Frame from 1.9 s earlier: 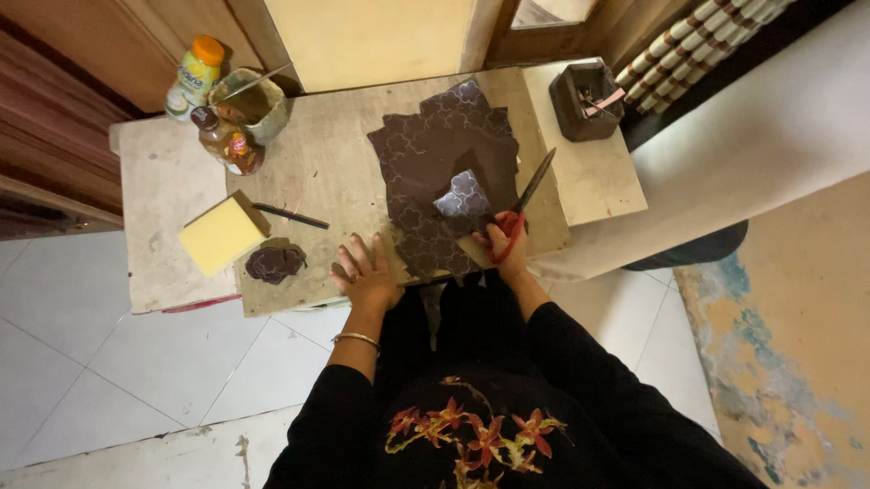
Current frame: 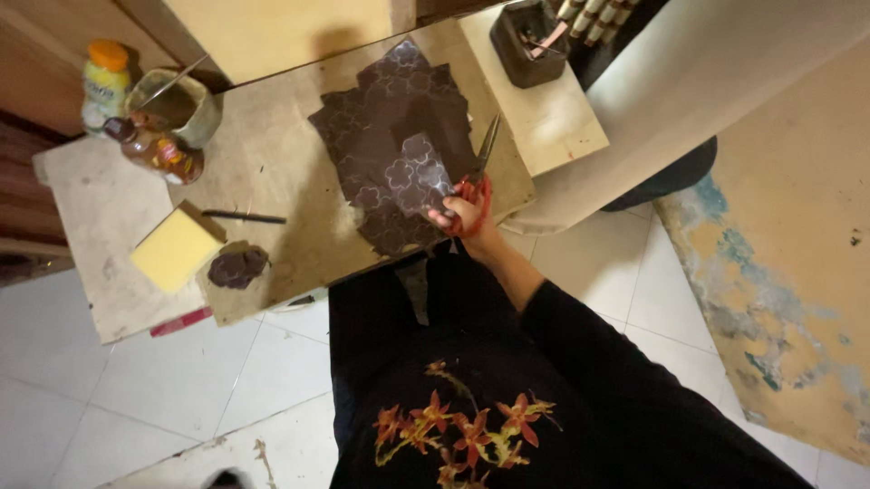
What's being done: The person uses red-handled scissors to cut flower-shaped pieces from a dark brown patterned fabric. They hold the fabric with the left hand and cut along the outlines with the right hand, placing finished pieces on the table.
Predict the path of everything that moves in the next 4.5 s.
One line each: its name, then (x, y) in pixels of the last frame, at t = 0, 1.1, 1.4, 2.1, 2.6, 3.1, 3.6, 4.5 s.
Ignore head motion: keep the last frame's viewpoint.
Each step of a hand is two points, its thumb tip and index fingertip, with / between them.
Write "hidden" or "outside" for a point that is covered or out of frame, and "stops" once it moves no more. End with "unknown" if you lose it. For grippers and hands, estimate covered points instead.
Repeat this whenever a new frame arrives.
red-handled scissors: (477, 177) (471, 242) (470, 243) (459, 270) (447, 299) (454, 297) (457, 295) (472, 299)
brown fabric piece with several flower outlines: (419, 177) (409, 244) (410, 248) (344, 229) (349, 233) (337, 236) (371, 233) (383, 240)
right hand: (445, 203)/(448, 192) (446, 289)/(436, 284) (451, 293)/(441, 287) (459, 324)/(458, 294) (466, 351)/(451, 320) (472, 354)/(457, 313) (474, 352)/(462, 315) (490, 348)/(488, 320)

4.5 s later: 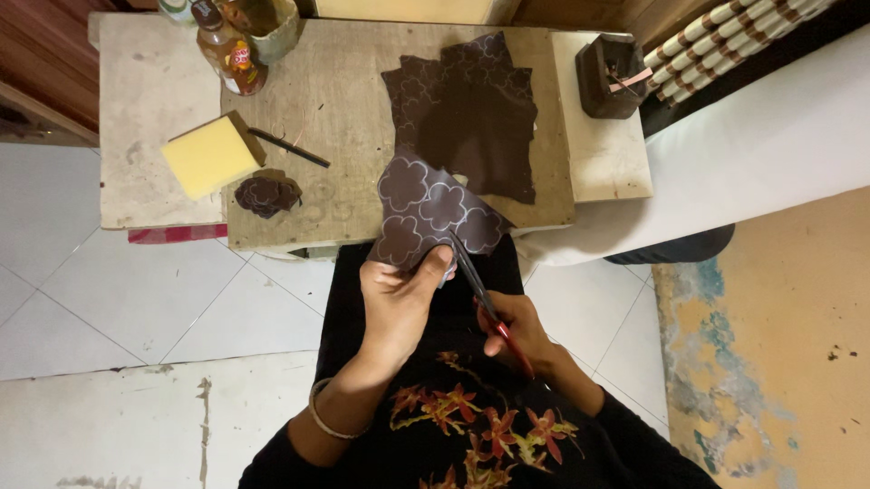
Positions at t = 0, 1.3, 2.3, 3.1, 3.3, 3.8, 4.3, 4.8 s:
red-handled scissors: (484, 300) (501, 305) (496, 303) (496, 301) (499, 301) (500, 301) (507, 306) (512, 303)
brown fabric piece with several flower outlines: (432, 213) (445, 221) (452, 220) (453, 223) (453, 226) (465, 223) (469, 232) (471, 234)
left hand: (447, 248)/(450, 250) (447, 271)/(443, 279) (449, 262)/(451, 255) (438, 245)/(445, 225) (437, 246)/(445, 224) (446, 253)/(436, 222) (452, 267)/(447, 218) (451, 267)/(454, 219)
right hand: (493, 351)/(490, 326) (505, 348)/(518, 330) (498, 343)/(516, 330) (494, 337)/(513, 330) (500, 340)/(521, 331) (508, 339)/(500, 325) (514, 349)/(514, 331) (518, 345)/(526, 328)

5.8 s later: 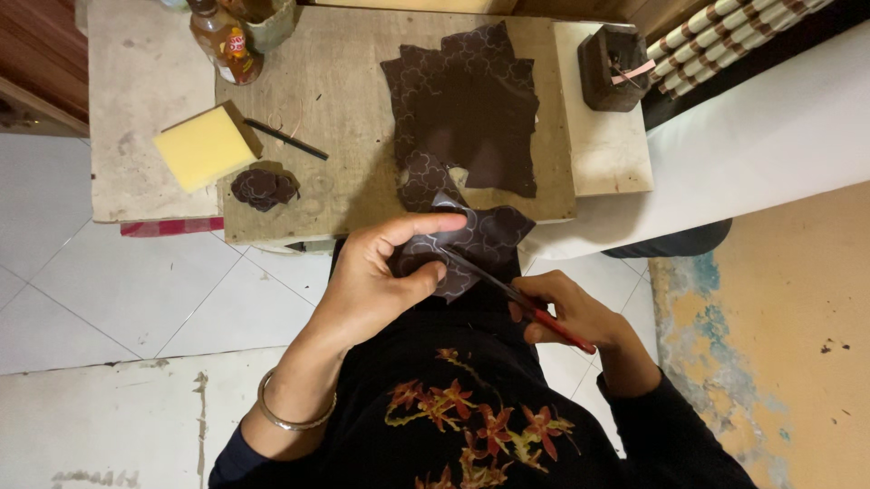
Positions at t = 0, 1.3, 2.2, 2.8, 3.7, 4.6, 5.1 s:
red-handled scissors: (517, 296) (506, 303) (493, 300) (489, 298) (489, 300) (506, 301) (554, 252)
brown fabric piece with several flower outlines: (469, 244) (473, 257) (473, 246) (478, 244) (479, 244) (448, 222) (464, 235)
left hand: (441, 272)/(462, 225) (451, 282)/(475, 224) (448, 273)/(465, 212) (457, 274)/(460, 205) (457, 276)/(466, 207) (430, 251)/(421, 182) (443, 249)/(431, 212)
right hand: (529, 344)/(527, 319) (528, 342)/(527, 334) (513, 339)/(505, 331) (508, 345)/(509, 332) (505, 346)/(511, 332) (543, 359)/(502, 324) (492, 279)/(516, 254)

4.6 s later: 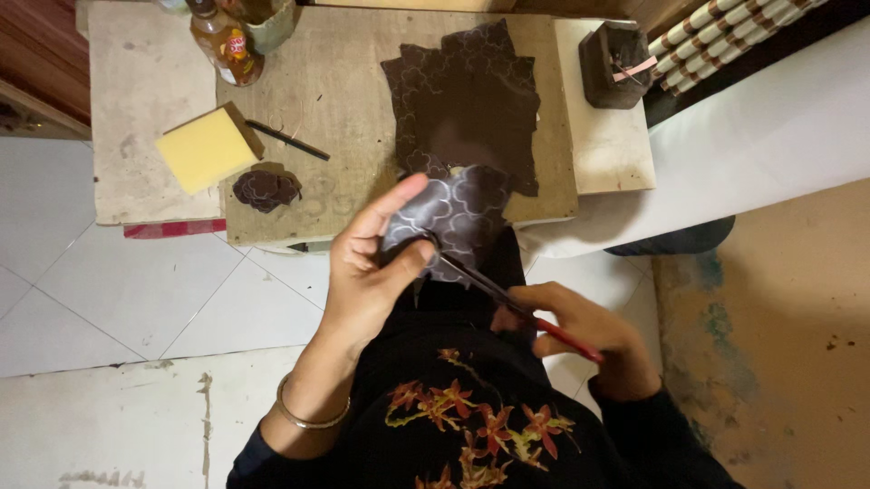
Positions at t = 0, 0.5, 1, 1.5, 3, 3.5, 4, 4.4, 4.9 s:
red-handled scissors: (508, 300) (557, 250) (522, 242) (473, 271) (486, 282) (491, 283) (489, 279) (501, 282) (506, 288)
brown fabric piece with several flower outlines: (450, 221) (472, 240) (450, 221) (388, 200) (399, 211) (405, 210) (408, 201) (425, 203) (431, 204)
left hand: (432, 251)/(422, 181) (446, 249)/(433, 212) (443, 247)/(455, 245) (427, 224)/(415, 200) (444, 248)/(438, 233) (444, 251)/(436, 228) (433, 242)/(420, 226) (434, 251)/(428, 226) (434, 256)/(432, 226)
right hand: (546, 358)/(505, 323) (494, 278)/(519, 253) (471, 262)/(487, 255) (464, 310)/(463, 287) (491, 325)/(496, 308) (492, 323)/(500, 306) (489, 322)/(499, 304) (504, 329)/(517, 300) (507, 333)/(535, 307)

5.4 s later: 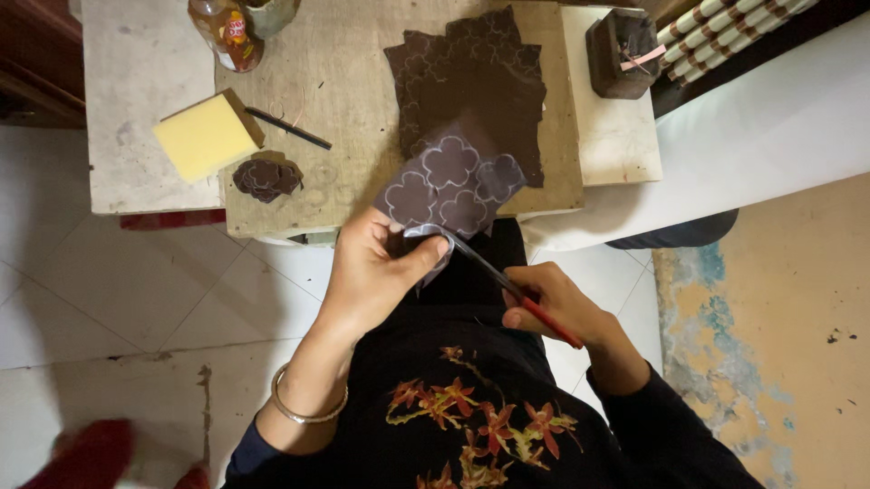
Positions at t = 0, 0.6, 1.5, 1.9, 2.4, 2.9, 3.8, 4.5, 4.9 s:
red-handled scissors: (510, 287) (482, 259) (471, 208) (475, 199) (500, 193) (482, 234) (475, 233) (481, 236) (490, 229)
brown fabric piece with several flower outlines: (450, 185) (430, 162) (427, 136) (434, 139) stops
small brown fabric flower cutout: hidden hidden hidden (403, 151) (457, 197) (434, 185) (442, 198) (443, 201) (435, 203)
left hand: (441, 242)/(438, 214) (431, 215)/(427, 195) (425, 181)/(424, 165) (413, 150)/(407, 133) (458, 198)/(455, 173) (443, 189)/(434, 172) (454, 201)/(441, 187) (454, 207)/(444, 189) (450, 207)/(447, 192)
right hand: (507, 325)/(528, 308) (482, 285)/(499, 288) (471, 219)/(484, 248) (466, 206)/(474, 228) (470, 214)/(472, 208) (473, 268)/(465, 247) (478, 272)/(470, 266) (478, 266)/(484, 276) (488, 268)/(477, 259)

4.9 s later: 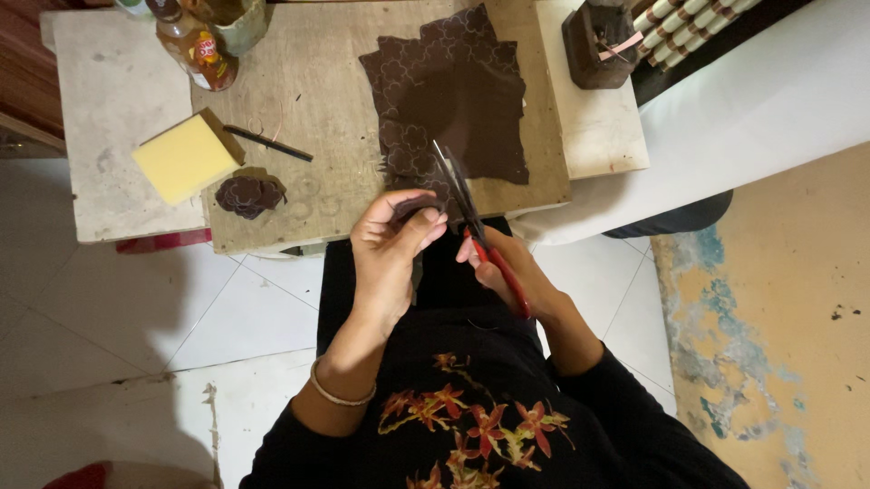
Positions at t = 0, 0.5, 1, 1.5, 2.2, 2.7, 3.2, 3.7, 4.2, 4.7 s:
red-handled scissors: (477, 230) (473, 236) (469, 241) (465, 244) (466, 252) (469, 253) (477, 249) (479, 255) (473, 255) (475, 247)
small brown fabric flower cutout: (419, 208) (421, 205) (417, 207) (417, 208) (417, 209) (418, 212) (422, 218) (422, 227) stops
left hand: (434, 211)/(430, 196) (426, 212)/(422, 198) (430, 217)/(426, 198) (431, 216)/(424, 199) (433, 218)/(421, 200) (435, 222)/(424, 204) (431, 224)/(430, 218) (431, 231)/(432, 229) stops
right hand: (476, 269)/(467, 260) (479, 284)/(468, 264) (474, 290)/(465, 270) (472, 289)/(461, 276) (469, 295)/(475, 287) (464, 288)/(474, 292) (485, 297)/(467, 268) (497, 304)/(483, 281) (485, 300)/(488, 288) (484, 291)/(489, 280)

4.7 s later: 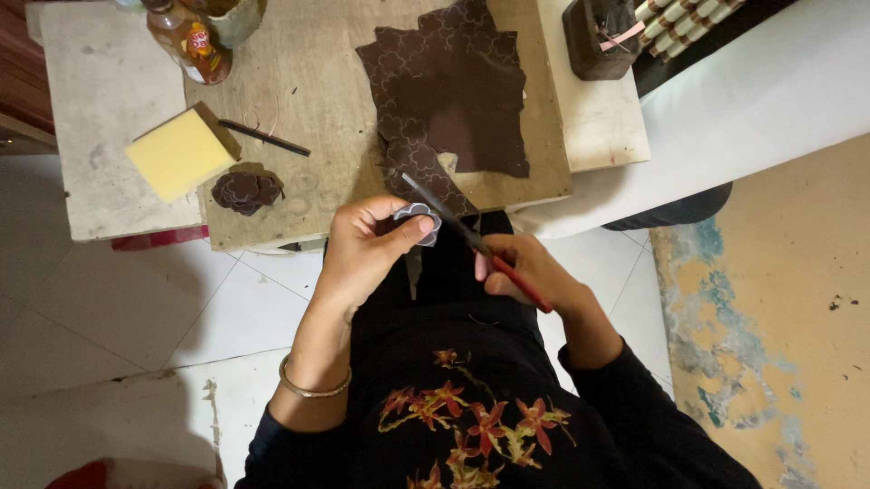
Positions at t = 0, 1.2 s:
red-handled scissors: (476, 242) (493, 215)
small brown fabric flower cutout: (419, 220) (361, 188)
left hand: (429, 222)/(429, 221) (367, 194)/(364, 187)
right hand: (486, 286)/(490, 275) (475, 226)/(474, 239)

